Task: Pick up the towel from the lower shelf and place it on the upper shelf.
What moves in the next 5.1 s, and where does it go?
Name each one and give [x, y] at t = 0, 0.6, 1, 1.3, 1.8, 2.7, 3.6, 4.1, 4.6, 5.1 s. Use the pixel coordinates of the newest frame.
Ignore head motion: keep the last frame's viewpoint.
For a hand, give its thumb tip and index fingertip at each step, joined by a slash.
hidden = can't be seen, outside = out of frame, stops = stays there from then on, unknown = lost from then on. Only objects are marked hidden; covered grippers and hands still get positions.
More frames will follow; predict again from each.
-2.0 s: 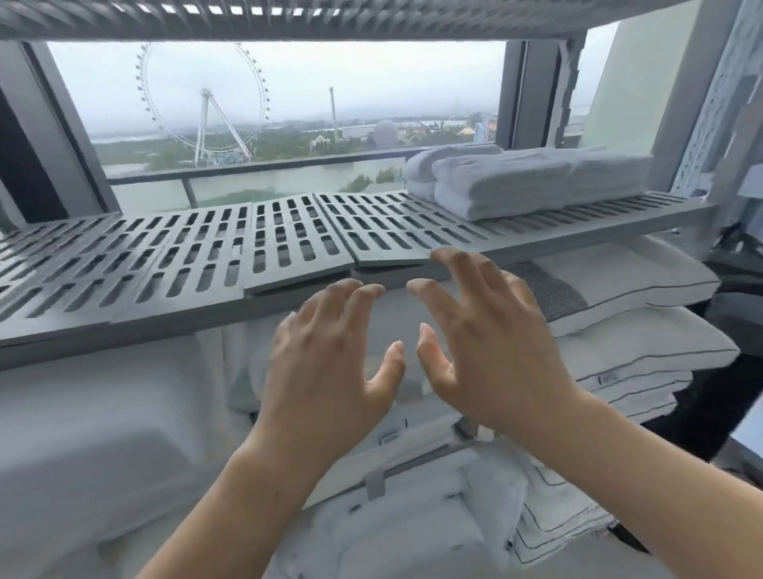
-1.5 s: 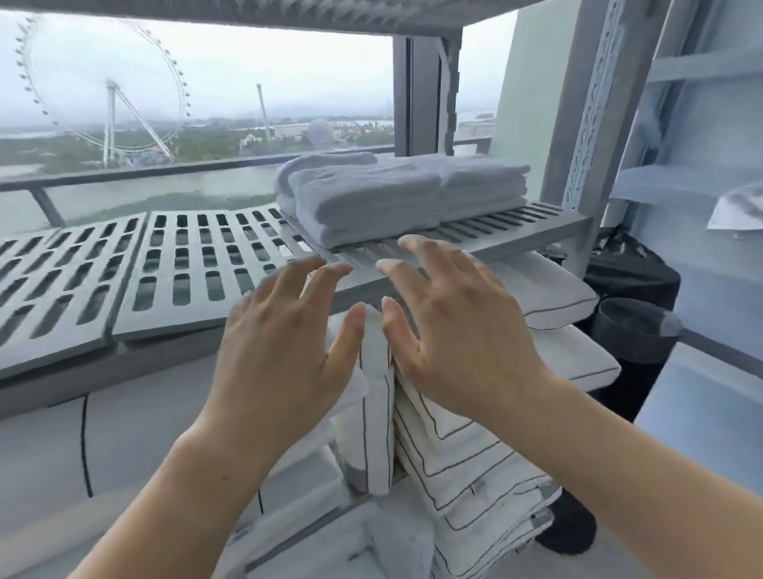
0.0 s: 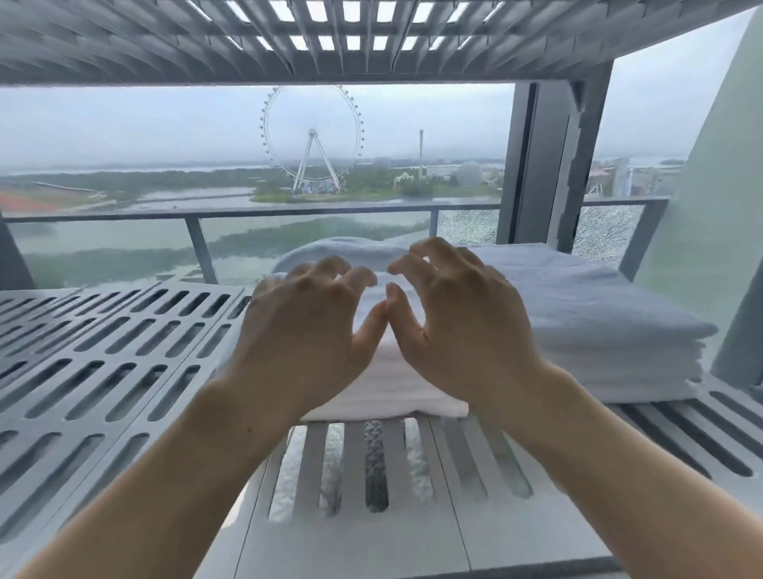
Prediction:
white towel: [353, 251] [353, 251] [353, 251] [353, 251] [353, 251] [362, 267] [337, 227] [276, 217] [79, 297] outside
left hand: [391, 299]/[379, 276] [374, 249]/[363, 238] [363, 233]/[351, 221] [359, 226]/[347, 215] [354, 250]/[345, 235] [361, 285]/[355, 246] [311, 220]/[323, 194] [232, 220]/[239, 182] outside outside
right hand: [390, 286]/[393, 273] [377, 228]/[383, 224] [371, 217]/[379, 214] [370, 209]/[379, 211] [368, 245]/[376, 241] [356, 289]/[367, 248] [353, 239]/[349, 196] [301, 214]/[278, 175] [49, 306]/[5, 257] outside

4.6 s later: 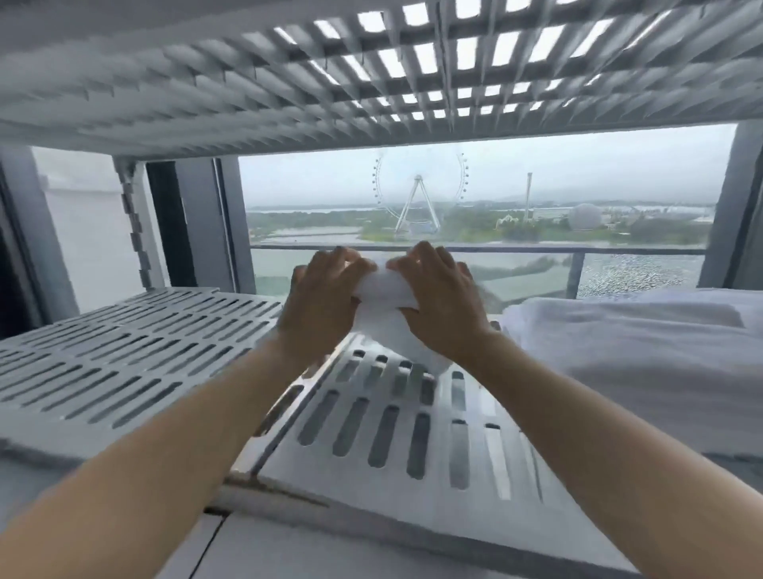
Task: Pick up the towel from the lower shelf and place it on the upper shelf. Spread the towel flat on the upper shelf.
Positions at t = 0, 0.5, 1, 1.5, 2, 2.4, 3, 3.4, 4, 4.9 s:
white towel: [384, 303] [247, 318] [231, 312] [223, 304] [205, 303] [193, 300] [189, 297] [188, 299] [187, 305] [203, 312]
left hand: [344, 298]/[366, 267] [222, 320]/[236, 303] [215, 330]/[230, 307] [205, 324]/[220, 308] [194, 314]/[196, 308] [188, 325]/[201, 299] [183, 327]/[184, 317] [194, 329]/[203, 314] [196, 300]/[205, 287] [153, 297]/[177, 289]
right hand: [411, 305]/[394, 266] [263, 332]/[255, 297] [256, 333]/[246, 306] [217, 337]/[232, 312] [211, 327]/[223, 300] [205, 328]/[218, 308] [188, 334]/[207, 308] [219, 333]/[223, 315] [211, 330]/[227, 294] [272, 320]/[268, 321]

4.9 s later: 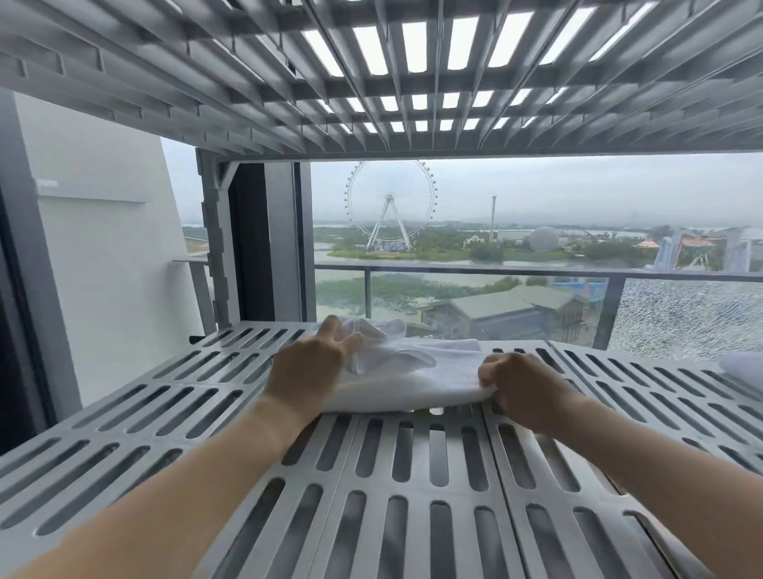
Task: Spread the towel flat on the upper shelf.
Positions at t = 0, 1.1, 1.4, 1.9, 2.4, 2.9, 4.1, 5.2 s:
white towel: [393, 372] [404, 371] [401, 374] [402, 378] [399, 393] [394, 408] [402, 406] [381, 432]
left hand: [325, 352]/[356, 339] [306, 349]/[350, 312] [349, 381]/[383, 354] [377, 391]/[376, 390] [370, 396]/[373, 372] [365, 419]/[372, 384] [353, 384]/[350, 362] [239, 443]/[287, 431]
right hand: [495, 383]/[477, 382] [447, 388]/[443, 385] [424, 399]/[417, 390] [430, 400]/[415, 400] [408, 401]/[397, 377] [406, 405]/[394, 379] [423, 379]/[433, 362] [463, 453]/[441, 434]

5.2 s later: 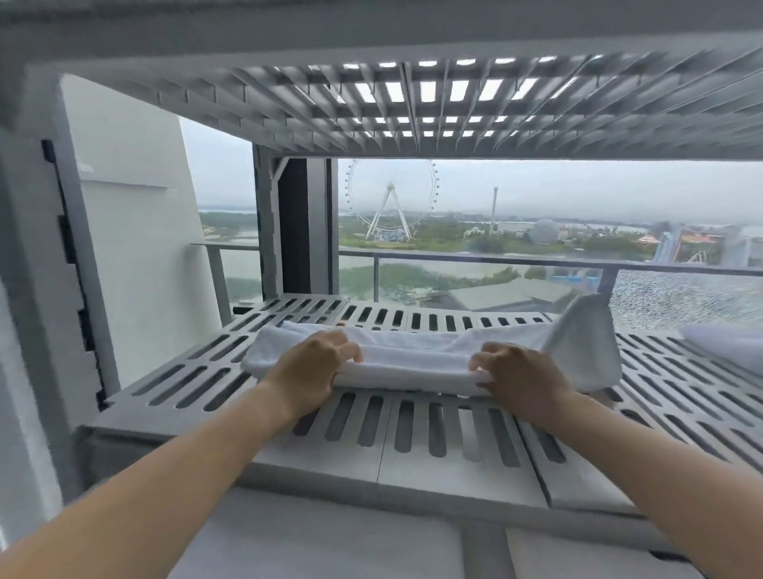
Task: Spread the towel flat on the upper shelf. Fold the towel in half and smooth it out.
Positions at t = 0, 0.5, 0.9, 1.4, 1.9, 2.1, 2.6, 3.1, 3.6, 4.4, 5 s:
white towel: [423, 359] [417, 388] [425, 388] [424, 351] [425, 341] [425, 348] [420, 370] [423, 371] [427, 370] [422, 374] [433, 373]
left hand: [329, 361]/[361, 354] [301, 428]/[348, 414] [331, 433]/[377, 380] [349, 375]/[390, 339] [349, 362]/[388, 335] [337, 378]/[383, 361] [356, 405]/[373, 390] [375, 353]/[385, 339] [404, 348]/[400, 339] [349, 340]/[384, 335] [421, 330]/[415, 349]
right hand: [481, 372]/[466, 361] [510, 437]/[487, 425] [483, 444]/[456, 381] [452, 387]/[437, 348] [463, 375]/[441, 340] [473, 394]/[443, 368] [457, 419]/[446, 396] [457, 362]/[446, 349] [456, 351]/[453, 352] [481, 356]/[449, 329] [474, 333]/[471, 347]

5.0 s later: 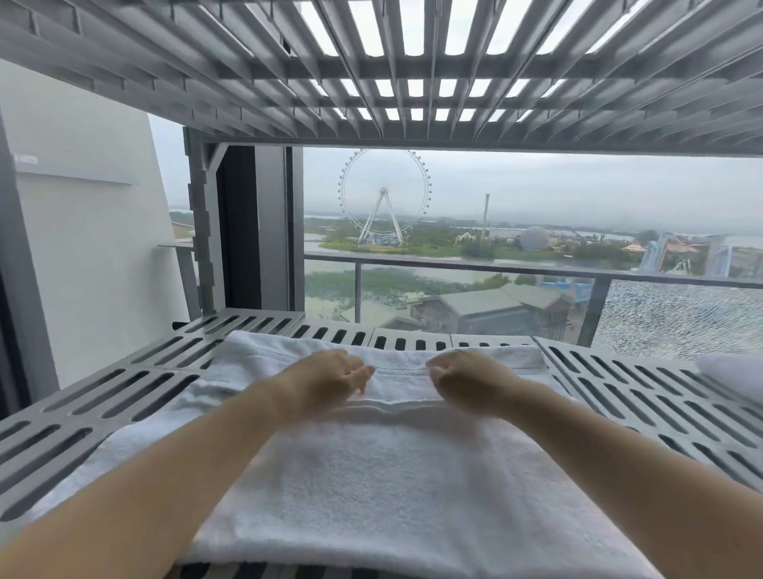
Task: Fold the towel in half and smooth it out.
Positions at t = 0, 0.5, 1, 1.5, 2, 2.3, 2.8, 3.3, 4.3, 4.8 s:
white towel: [387, 430] [387, 430] [387, 430] [387, 430] [355, 422] [353, 425] [355, 429] [355, 428] [369, 425] [371, 426]
left hand: [373, 368]/[365, 394] [408, 381]/[408, 359] [407, 379]/[407, 359] [334, 407]/[339, 372] [289, 391]/[293, 387] [299, 407]/[286, 400] [299, 405]/[288, 395] [270, 397]/[298, 397] [334, 372]/[341, 345] [327, 383]/[331, 356]
right hand: [442, 374]/[440, 392] [424, 375]/[433, 355] [439, 368]/[442, 352] [330, 400]/[328, 372] [333, 384]/[336, 383] [329, 389]/[337, 392] [319, 395]/[322, 390] [342, 400]/[315, 382] [368, 371]/[381, 349] [373, 375]/[385, 351]

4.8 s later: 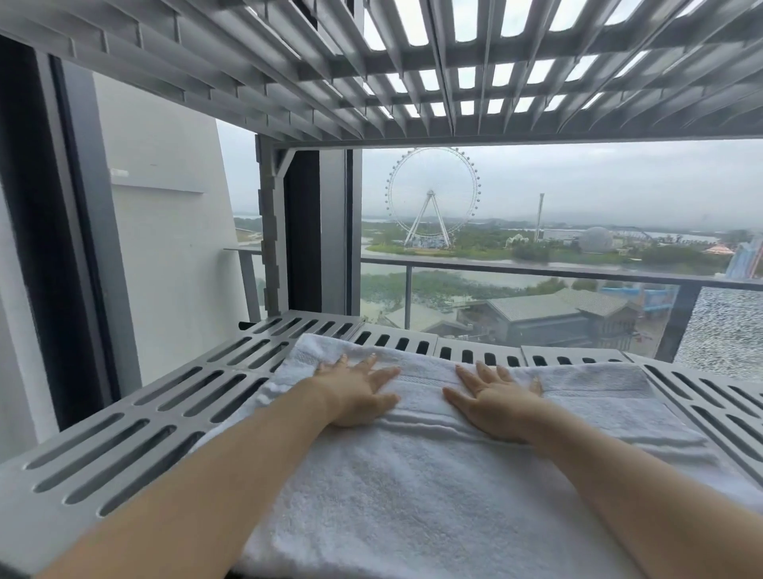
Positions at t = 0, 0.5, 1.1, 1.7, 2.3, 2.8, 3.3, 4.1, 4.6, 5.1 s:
left hand: [395, 394]/[396, 365] [402, 359]/[393, 343] [380, 351]/[370, 332] [347, 404]/[352, 394] [345, 416]/[339, 405] [334, 400]/[336, 398] [315, 371]/[342, 381] [295, 376]/[321, 378] [312, 388]/[324, 393] [385, 413]/[396, 405]
right hand: [443, 388]/[453, 362] [448, 367]/[443, 354] [468, 348]/[476, 343] [442, 408]/[443, 405] [432, 427]/[439, 413] [449, 409]/[424, 381] [492, 406]/[451, 378] [475, 414]/[451, 402] [406, 399]/[388, 388] [413, 407]/[394, 387]

